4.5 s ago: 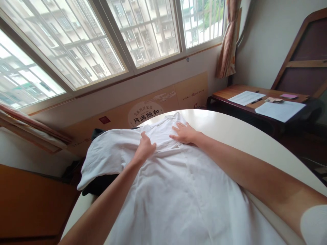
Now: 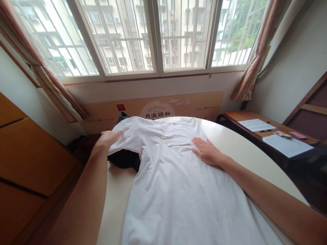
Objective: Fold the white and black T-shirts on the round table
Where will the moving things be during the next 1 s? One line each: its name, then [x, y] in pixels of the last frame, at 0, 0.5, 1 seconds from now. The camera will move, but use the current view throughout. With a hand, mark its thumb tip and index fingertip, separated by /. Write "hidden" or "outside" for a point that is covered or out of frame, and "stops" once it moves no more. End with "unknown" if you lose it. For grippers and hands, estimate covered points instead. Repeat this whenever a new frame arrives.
white T-shirt: [176, 180] [177, 180] [186, 177]

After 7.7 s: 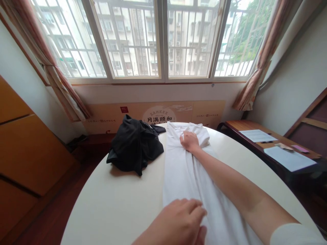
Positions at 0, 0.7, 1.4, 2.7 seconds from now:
white T-shirt: [193, 180] [194, 176] [198, 175] [200, 179]
left hand: [204, 235]/[211, 221] [197, 200]/[186, 171] stops
right hand: [180, 135]/[182, 131] [184, 135]/[183, 135] [211, 138]/[213, 134] [210, 138]/[209, 135]

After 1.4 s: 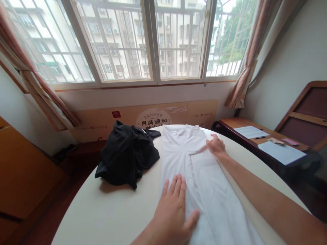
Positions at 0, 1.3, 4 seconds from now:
white T-shirt: [198, 182] [200, 186] [189, 187]
right hand: [208, 140]/[210, 135] [207, 141]/[206, 137] [206, 147]/[196, 159]

